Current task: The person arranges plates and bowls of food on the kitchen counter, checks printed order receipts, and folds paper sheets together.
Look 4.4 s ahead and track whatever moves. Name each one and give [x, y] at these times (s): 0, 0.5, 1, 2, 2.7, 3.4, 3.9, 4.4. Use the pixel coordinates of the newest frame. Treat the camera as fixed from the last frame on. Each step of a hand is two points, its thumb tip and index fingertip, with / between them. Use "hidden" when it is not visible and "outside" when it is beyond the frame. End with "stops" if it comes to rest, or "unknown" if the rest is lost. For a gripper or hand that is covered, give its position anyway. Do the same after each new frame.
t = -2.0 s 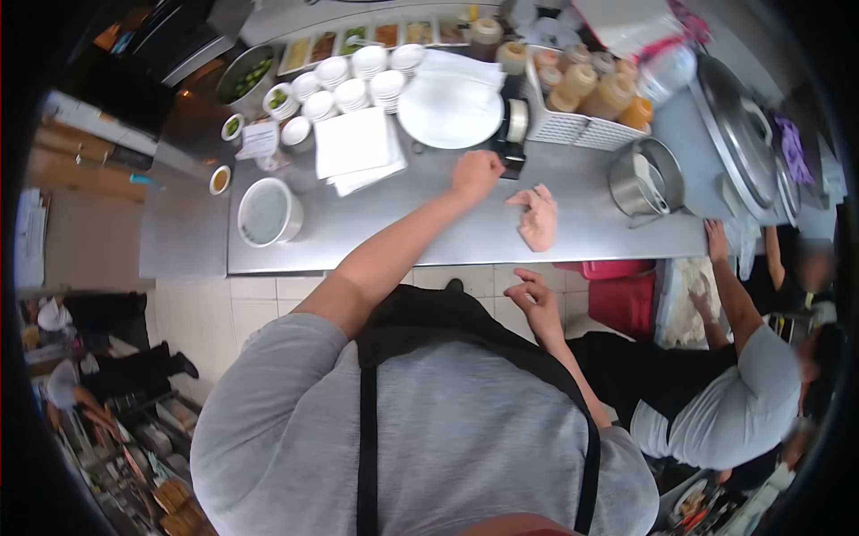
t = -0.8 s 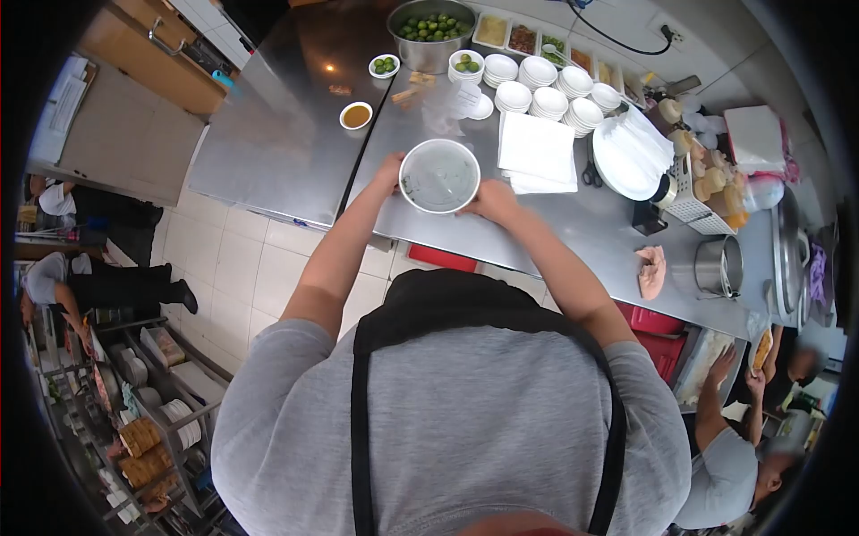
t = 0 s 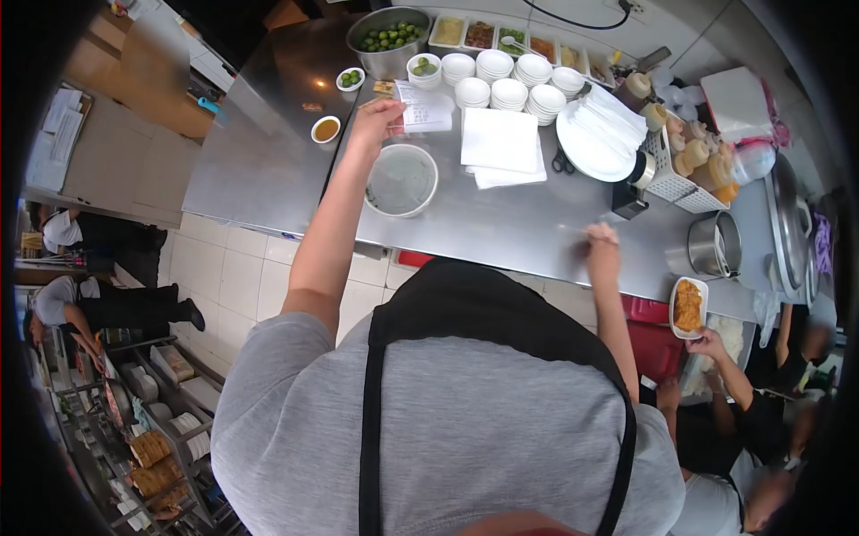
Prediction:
square white dish of fried pork: [689, 307] [689, 307] [689, 307] [693, 275] [628, 247] [597, 246] [498, 238] [464, 250]
pink cloth: [600, 234] [517, 229] [586, 231] [663, 311] [632, 240] [635, 248] [637, 253] [551, 221]
left hand: [403, 101]/[405, 101] [496, 191]/[501, 170] [594, 207]/[603, 197] [661, 250]/[663, 245] [584, 226]/[591, 219] [546, 231]/[555, 224] [445, 233]/[455, 211] [412, 250]/[423, 227]
right hand: [593, 239]/[588, 228] [525, 222]/[524, 206] [572, 251]/[575, 238] [664, 316]/[668, 306] [632, 249]/[630, 235] [588, 237]/[569, 218] [637, 241]/[642, 230] [538, 231]/[550, 208]

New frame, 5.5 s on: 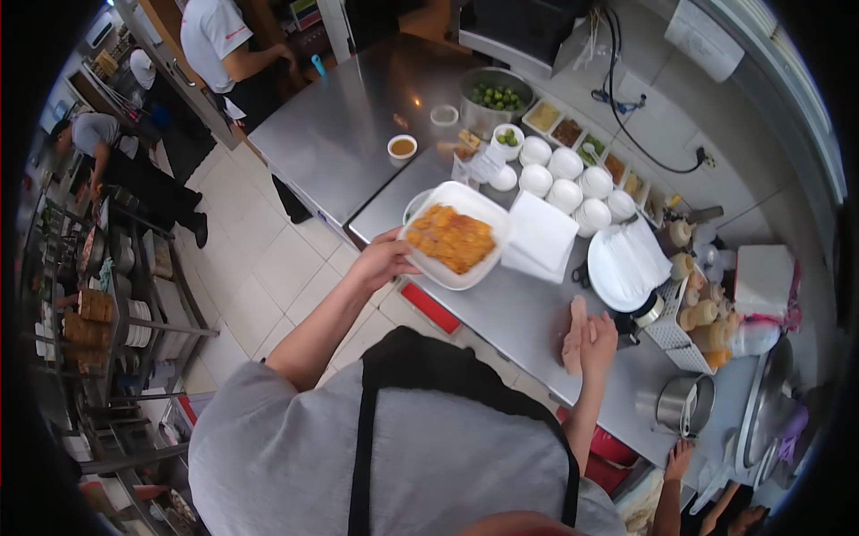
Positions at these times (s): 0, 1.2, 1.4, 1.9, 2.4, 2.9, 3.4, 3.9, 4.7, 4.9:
square white dish of fried pork: [454, 237] [332, 170] [336, 172] [336, 159] [367, 100] [371, 88] stops
small wooden clothespin: [400, 121] [372, 114] [368, 113] [358, 134] [377, 74] stops
left hand: [408, 244]/[418, 228] [309, 185]/[316, 177] [313, 183]/[321, 175] [313, 170]/[322, 163] [354, 110]/[358, 108] [379, 85]/[387, 89] [621, 51]/[629, 32] [682, 37]/[694, 29] unknown
right hand: [590, 318]/[598, 312] [383, 99]/[385, 98] [363, 102]/[369, 100] [364, 124]/[376, 120] [434, 162]/[443, 160] [526, 251]/[531, 249] [569, 346]/[585, 335] stops

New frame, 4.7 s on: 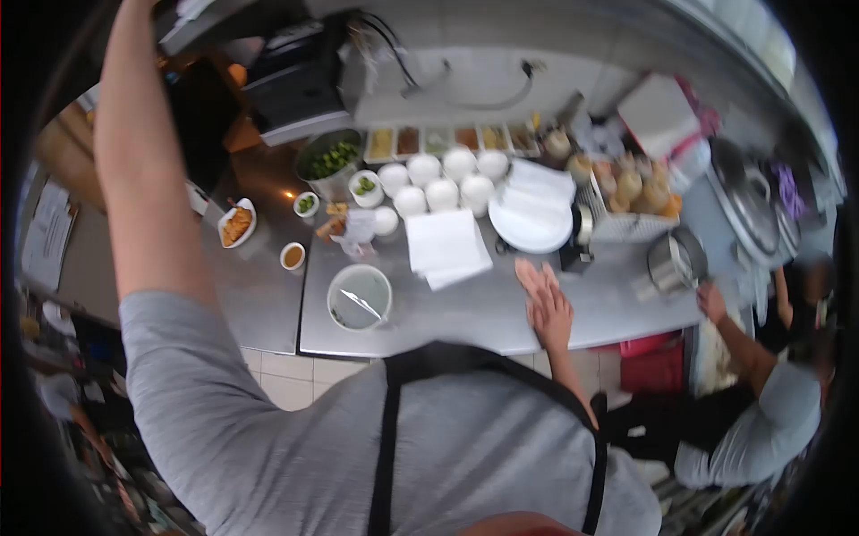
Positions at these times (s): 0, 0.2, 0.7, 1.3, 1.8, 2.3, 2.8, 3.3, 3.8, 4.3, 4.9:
pink cloth: [536, 281] [536, 283] [492, 291] [647, 292] [589, 279] [592, 282] [592, 289] [589, 291] [598, 303] stops
printed order receipt: [360, 225] [360, 225] [360, 225] [360, 225] [360, 225] [360, 225] [360, 225] [365, 236] [377, 236] [374, 239] [360, 226]
white paper sheet: [443, 241] [443, 241] [443, 241] [443, 241] [443, 241] [443, 241] [443, 241] [443, 241] [443, 241] [443, 241] [460, 254]
left hand: outside outside outside [245, 43]/[237, 30] [278, 233]/[271, 229] [329, 305]/[333, 302] [336, 242]/[325, 223] [342, 234]/[350, 232] [356, 235]/[363, 232] [356, 242]/[363, 238] [422, 275]/[420, 260]
right hand: [538, 306]/[541, 285] [538, 306]/[544, 287] [494, 309]/[488, 286] [637, 286]/[655, 280] [583, 285]/[583, 268] [590, 289]/[593, 281] [591, 299]/[595, 297] [583, 290]/[587, 284] [486, 268]/[494, 271] [432, 248]/[431, 245] [468, 251]/[468, 249]

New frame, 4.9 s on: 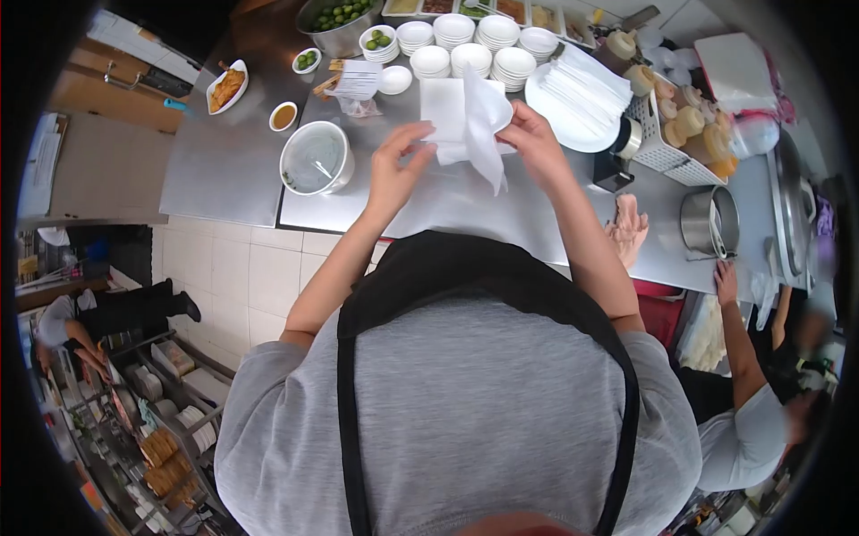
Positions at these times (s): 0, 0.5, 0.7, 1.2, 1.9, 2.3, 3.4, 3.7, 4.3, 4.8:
white paper sheet: [485, 127] [492, 156] [501, 171] [511, 185] [511, 198] [501, 219] [495, 232] stops
white paper sheet: hidden [464, 115] [464, 115] [464, 115] [464, 115] [464, 115] [464, 115] [463, 116] [528, 186] [511, 233]
left hand: [431, 145]/[432, 126] [482, 167]/[484, 152] [487, 174]/[494, 163] [489, 165]/[497, 165] [465, 161]/[475, 165] [428, 176]/[437, 182] [418, 155]/[421, 151] [404, 158]/[409, 154] [459, 159]/[457, 150] [446, 192]/[445, 176]
right hand: [496, 126]/[498, 123] [501, 163]/[505, 157] [510, 172]/[512, 161] [510, 183]/[511, 171] [538, 174]/[536, 171] [564, 201]/[566, 202] [451, 127]/[453, 121] [460, 108]/[463, 103] [592, 137]/[562, 132] [563, 214]/[577, 194]

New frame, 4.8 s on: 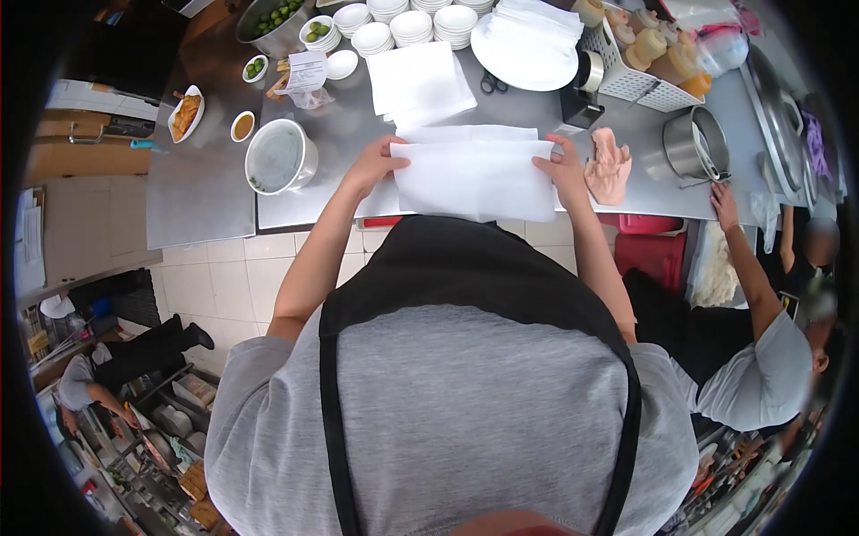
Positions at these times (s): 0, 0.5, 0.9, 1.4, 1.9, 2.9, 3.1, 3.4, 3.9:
white paper sheet: [474, 180] [467, 166] [449, 173] [449, 173] [449, 173] hidden hidden hidden hidden
white paper sheet: [413, 79] [413, 79] [413, 79] [411, 72] [498, 116] [467, 166] [459, 167] stops
white paper sheet: hidden hidden hidden hidden hidden [412, 78] [412, 78] [412, 78] [454, 86]
left hand: [410, 158]/[406, 144] [408, 144]/[392, 123] [382, 148]/[363, 125] [371, 122]/[347, 103] [444, 101]/[446, 86] [402, 156]/[384, 133] [389, 152]/[367, 134] [384, 151]/[375, 141] [395, 94]/[347, 65]
right hand: [535, 157]/[547, 135] [526, 151]/[542, 130] [401, 95]/[399, 89] [449, 56]/[439, 50] [573, 90]/[550, 87] [526, 136]/[538, 113] [450, 102]/[450, 88] [399, 94]/[401, 87] [502, 57]/[475, 53]

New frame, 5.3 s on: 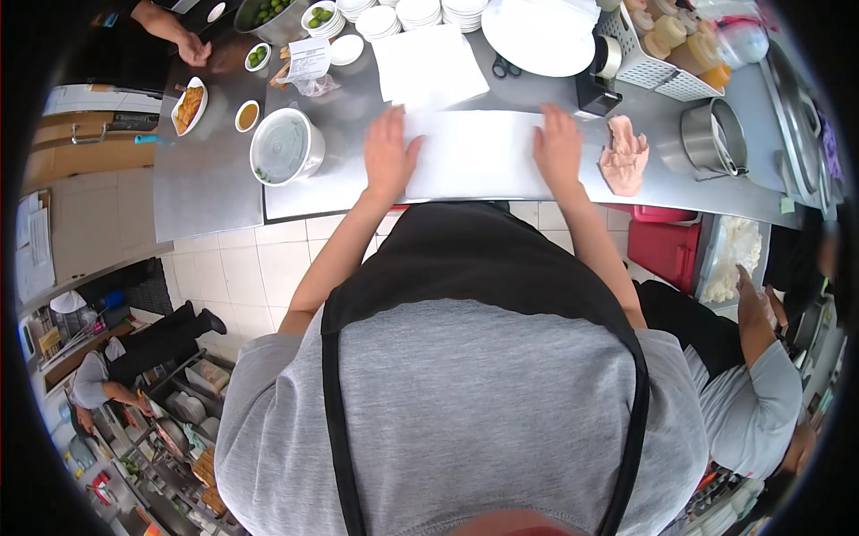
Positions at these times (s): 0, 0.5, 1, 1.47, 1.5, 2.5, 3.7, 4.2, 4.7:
white paper sheet: [424, 63] [424, 63] [424, 63] [424, 63] [424, 63] [450, 85] [443, 95] stops
left hand: [415, 137]/[396, 107] [444, 165]/[431, 125] [426, 139]/[406, 118] [380, 132]/[364, 118] [377, 133]/[361, 119] [432, 75]/[433, 69] [418, 96]/[432, 91] [429, 104]/[431, 99] [436, 113]/[438, 108]
right hand: [543, 125]/[547, 104] [511, 141]/[534, 110] [548, 148]/[551, 126] [409, 79]/[407, 71] [408, 78]/[406, 70] [453, 72]/[455, 70] [449, 91]/[444, 89] [442, 98]/[439, 93] [461, 102]/[457, 100]

